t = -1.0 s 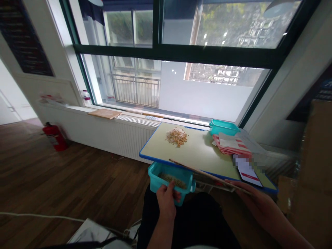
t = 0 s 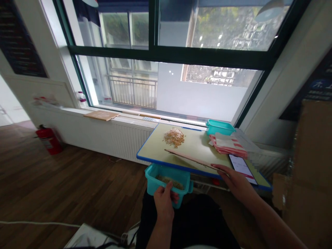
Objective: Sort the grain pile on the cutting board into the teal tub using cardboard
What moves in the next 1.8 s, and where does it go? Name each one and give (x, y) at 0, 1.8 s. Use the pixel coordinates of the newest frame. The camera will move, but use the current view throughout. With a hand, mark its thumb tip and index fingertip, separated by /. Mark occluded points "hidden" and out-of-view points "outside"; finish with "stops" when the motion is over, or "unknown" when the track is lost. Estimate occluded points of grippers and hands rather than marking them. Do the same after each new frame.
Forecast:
brown cardboard sheet: (196, 161) (213, 161)
teal plastic tub: (168, 184) (178, 180)
right hand: (220, 173)/(213, 167) (239, 178)/(233, 168)

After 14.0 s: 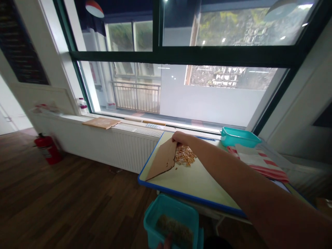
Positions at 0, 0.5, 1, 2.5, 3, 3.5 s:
brown cardboard sheet: (163, 160) (172, 162) (176, 167) hidden hidden (174, 186)
teal plastic tub: hidden hidden (177, 229) (175, 224) (178, 225) (190, 228)
right hand: (171, 141)/(171, 139) (180, 144)/(179, 142) (185, 149)/(183, 146) unknown

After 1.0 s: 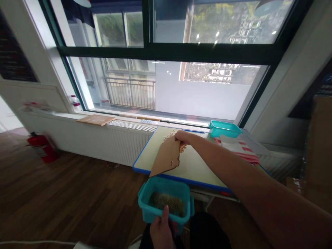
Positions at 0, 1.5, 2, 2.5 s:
brown cardboard sheet: (167, 156) hidden hidden (164, 170)
teal plastic tub: (165, 203) (164, 199) (166, 199) (175, 201)
left hand: (167, 205)/(169, 222) (165, 203)/(166, 217) (166, 201)/(167, 216) (176, 201)/(179, 216)

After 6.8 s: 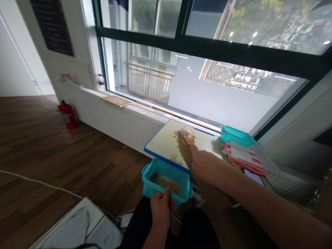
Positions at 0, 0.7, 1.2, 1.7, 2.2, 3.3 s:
brown cardboard sheet: (187, 154) (155, 149) (169, 162) (212, 151) (217, 170) (193, 176)
teal plastic tub: (167, 183) (167, 183) (169, 185) (188, 192) (192, 194) (186, 195)
left hand: (170, 186)/(172, 199) (168, 185)/(168, 199) (172, 187)/(172, 201) (194, 195)/(196, 210) (198, 196)/(200, 211) (196, 199)/(198, 212)
right hand: (197, 162)/(190, 149) (171, 144)/(161, 145) (186, 156)/(177, 156) (223, 152)/(211, 149) (220, 164)/(217, 165) (208, 188)/(196, 178)

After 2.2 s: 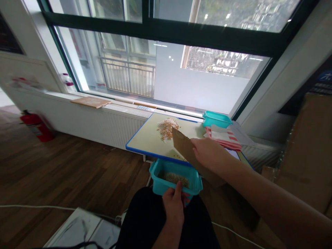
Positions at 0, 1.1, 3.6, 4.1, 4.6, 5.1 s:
brown cardboard sheet: (192, 154) (170, 164) (164, 123) (161, 124) (163, 130) (160, 134)
teal plastic tub: (175, 180) (169, 182) hidden hidden hidden (156, 177)
pile of mixed grain: (168, 129) (168, 129) (168, 129) (168, 132) (168, 136) (166, 138)
right hand: (194, 148)/(193, 149) (184, 171)/(174, 165) (166, 119)/(165, 118) (165, 121)/(163, 121) (168, 126)/(165, 125) (165, 130)/(162, 130)

